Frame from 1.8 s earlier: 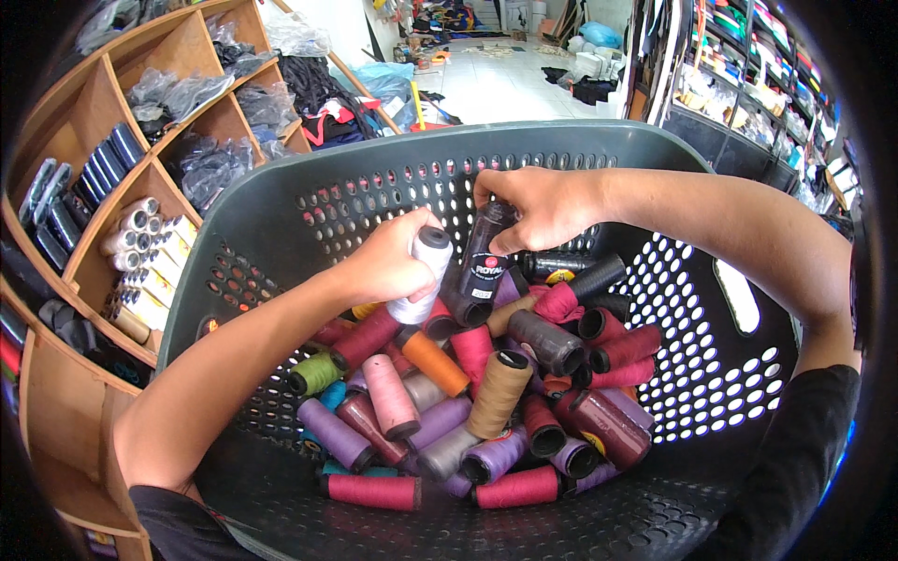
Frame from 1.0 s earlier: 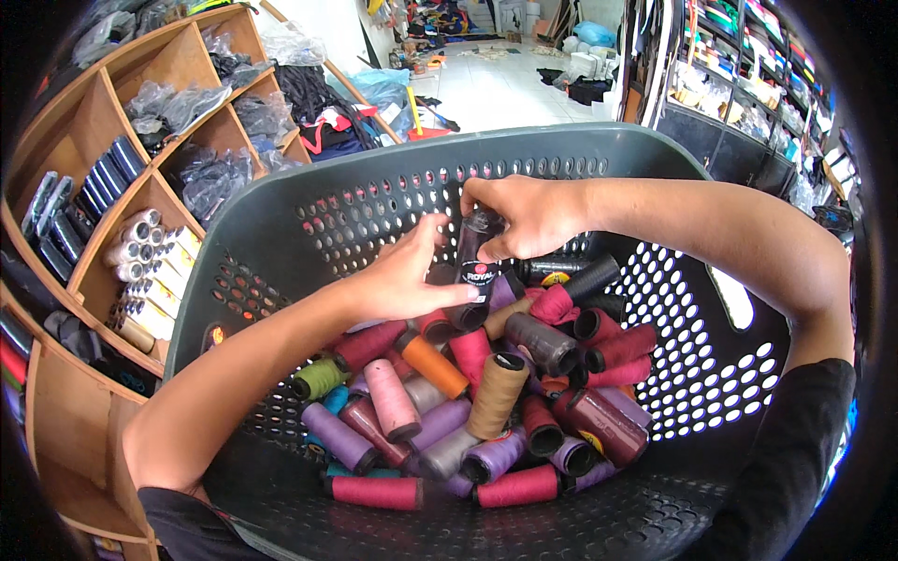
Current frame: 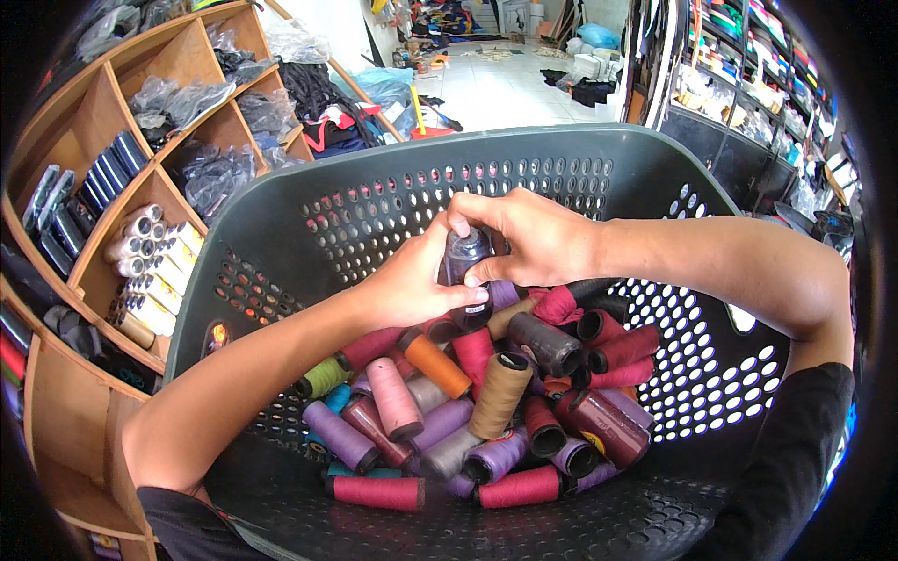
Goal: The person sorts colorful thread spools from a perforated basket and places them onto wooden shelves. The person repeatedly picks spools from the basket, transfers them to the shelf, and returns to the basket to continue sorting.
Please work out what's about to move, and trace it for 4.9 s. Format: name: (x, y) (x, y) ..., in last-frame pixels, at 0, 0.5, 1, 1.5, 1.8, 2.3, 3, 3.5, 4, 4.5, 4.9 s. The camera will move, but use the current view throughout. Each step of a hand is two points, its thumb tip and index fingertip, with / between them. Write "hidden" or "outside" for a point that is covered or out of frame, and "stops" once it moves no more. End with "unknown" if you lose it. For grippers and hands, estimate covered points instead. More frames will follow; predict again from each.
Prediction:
black wrapped Royal thread spool: (467, 273) (467, 274) (466, 272) (459, 272) (458, 271) (433, 235) hidden hidden hidden hidden hidden
tan thread spool: (500, 396) (500, 396) (500, 396) (500, 396) (500, 396) (500, 396) (490, 414) (534, 333) (539, 248) stops
dark gray wrapped thread spool: (544, 344) (544, 344) (544, 344) (544, 344) (544, 344) (544, 344) (544, 344) (544, 344) (544, 344) (545, 320) (535, 291)
left hand: (482, 295)/(470, 234) (481, 295)/(469, 235) (480, 290)/(470, 231) (474, 282)/(470, 214) (464, 274)/(457, 209) (427, 265)/(426, 210) (412, 283)/(447, 248) (410, 281)/(435, 253) (405, 279)/(428, 252) (411, 279)/(439, 248) (409, 278)/(438, 245)
right hand: (481, 280)/(466, 231) (480, 279)/(467, 232) (476, 276)/(463, 230) (465, 261)/(456, 227) (459, 246)/(448, 217) (487, 258)/(463, 230) (505, 406)/(488, 396) (547, 325)/(550, 305) (484, 391)/(475, 382) (492, 405)/(483, 398) (504, 396)/(503, 390)

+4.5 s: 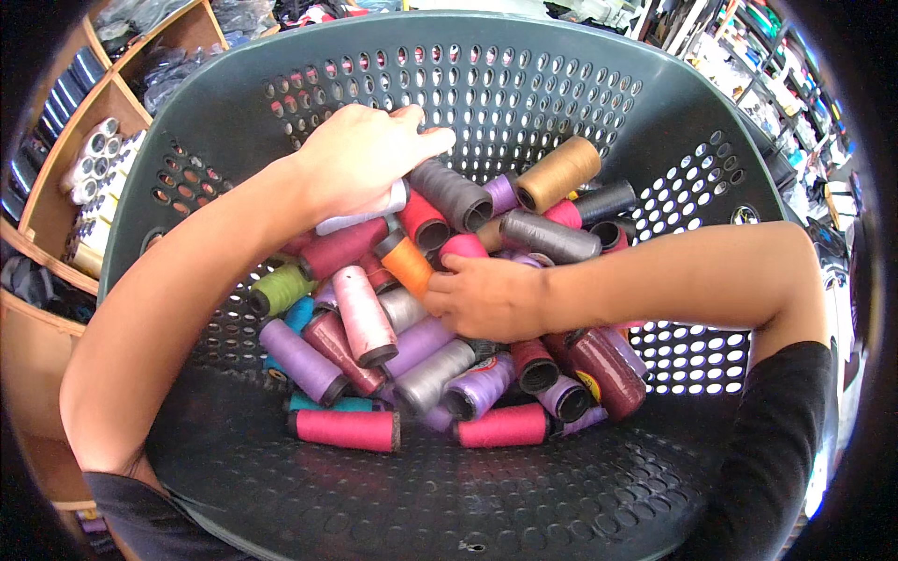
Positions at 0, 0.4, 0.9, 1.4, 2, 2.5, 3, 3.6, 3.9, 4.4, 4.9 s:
black wrapped Royal thread spool: hidden hidden hidden hidden hidden hidden hidden (259, 552) (332, 548) (327, 546) outside
purple thread spool: hidden hidden hidden hidden hidden (449, 341) (419, 368) hidden outside (415, 533) (402, 430)
dark gray wrapped thread spool: (549, 237) (542, 201) (537, 230) (537, 230) (537, 230) (537, 230) hidden hidden hidden hidden hidden
orange thread spool: (407, 264) (426, 273) (446, 286) (446, 286) (446, 286) (446, 286) (446, 286) hidden hidden hidden hidden
hot pink thread spool: (464, 254) (478, 254) (483, 273) (483, 273) (483, 273) hidden hidden hidden hidden hidden hidden
left hand: (393, 173)/(430, 141) (391, 173)/(429, 138) (391, 164)/(435, 136) (393, 170)/(437, 136) (395, 169)/(445, 122) (538, 27)/outside unknown
right hand: (473, 329)/(463, 319) (488, 319)/(486, 312) (485, 369)/(470, 338) (465, 366)/(459, 310) (467, 370)/(453, 329) (477, 344)/(454, 310) (473, 355)/(480, 289) unknown

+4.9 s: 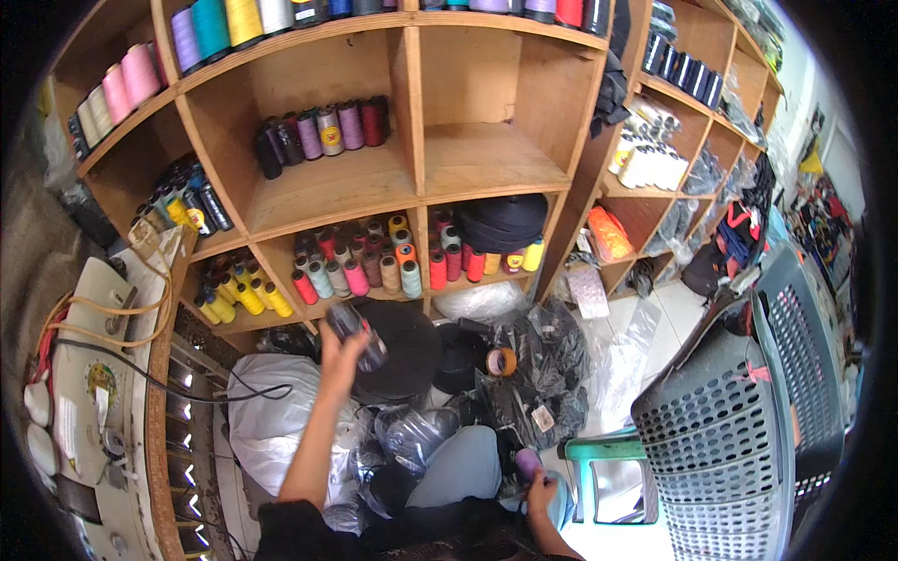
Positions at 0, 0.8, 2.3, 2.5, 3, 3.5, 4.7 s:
black wrapped Royal thread spool: (356, 337) (274, 145) (276, 150) (281, 148) (278, 149) (275, 146) hidden
purple thread spool: (530, 467) (520, 442) (296, 131) (300, 135) (303, 143) (303, 143) hidden
left hand: (366, 332)/(348, 313) (288, 154)/(261, 142) (291, 175)/(273, 170) (303, 161)/(275, 167) (308, 166)/(271, 167) (277, 147)/(264, 160) unknown
right hand: (537, 468)/(540, 476) (521, 449)/(536, 451) (290, 140)/(309, 124) (297, 150)/(315, 131) (307, 172)/(317, 156) (536, 512)/(534, 509) unknown

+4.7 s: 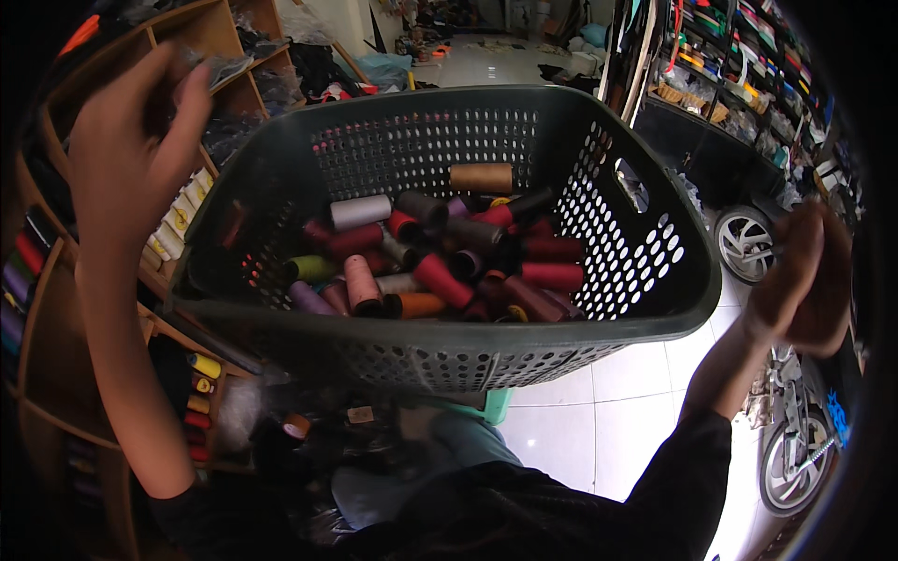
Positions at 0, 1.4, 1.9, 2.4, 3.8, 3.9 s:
left hand: (195, 74)/(172, 84) (405, 222)/(393, 208) (394, 215)/(388, 194) (383, 204)/(373, 186) (406, 236)/(407, 221) (407, 224)/(408, 212)
right hand: (817, 220)/(809, 201) (466, 259)/(480, 234) (461, 283)/(436, 255) (454, 270)/(462, 269) (442, 278)/(440, 263) (444, 262)/(441, 247)

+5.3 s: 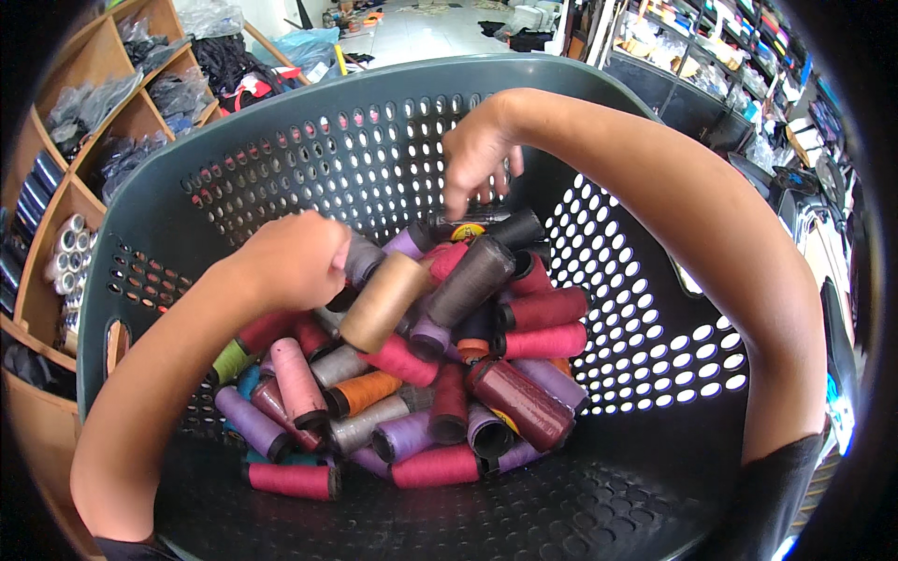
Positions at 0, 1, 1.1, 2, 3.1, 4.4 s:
black cone with loose pink thread: (491, 243) (451, 247) (443, 241) (413, 212) (415, 238) (314, 167)
left hand: (331, 279)/(331, 253) (349, 294)/(338, 258) (354, 290)/(342, 252) (385, 282)/(380, 240) (372, 284)/(378, 257) (324, 196)/(329, 146)
right hand: (454, 222)/(473, 202) (479, 249)/(476, 210) (461, 239)/(462, 203) (384, 183)/(422, 169) (412, 249)/(438, 219) (344, 184)/(332, 124)

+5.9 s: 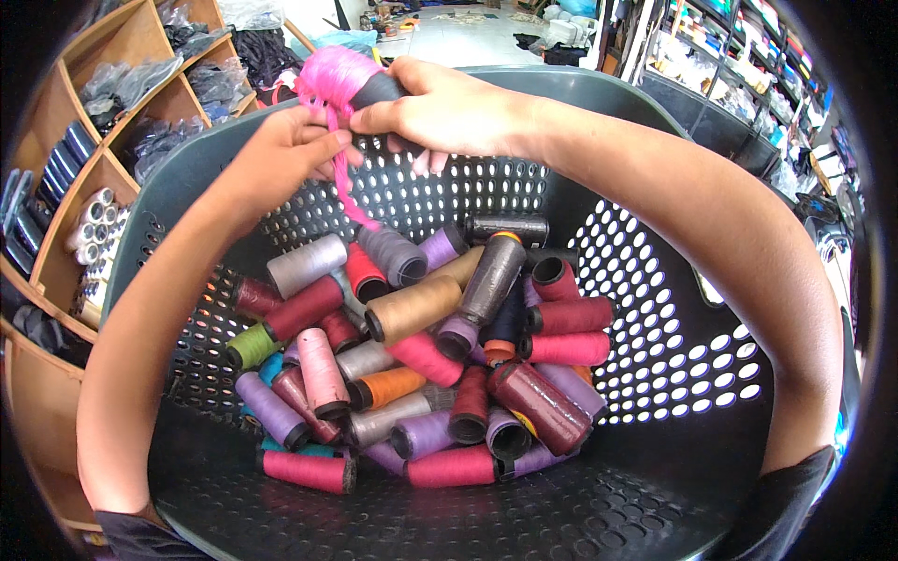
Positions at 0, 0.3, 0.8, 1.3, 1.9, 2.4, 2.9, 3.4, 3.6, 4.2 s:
black cone with loose pink thread: (354, 84) (374, 92) (338, 190) (374, 66) (355, 159) (369, 168) (357, 80) (338, 237) (309, 220) (263, 260)
left hand: (356, 140)/(362, 130) (377, 153)/(371, 161) (331, 115)/(324, 117) (315, 115)/(313, 105) (350, 177)/(356, 120) (365, 201)/(364, 91) (339, 86)/(338, 71) (378, 232)/(378, 220) (298, 255)/(293, 233) (239, 267)/(253, 237)
right hand: (349, 130)/(385, 137) (391, 135)/(418, 94) (393, 208)/(362, 153) (390, 115)/(422, 78) (371, 177)/(375, 114) (386, 190)/(386, 134) (368, 129)/(368, 88) (374, 192)/(356, 171) (390, 202)/(371, 187) (403, 209)/(384, 195)

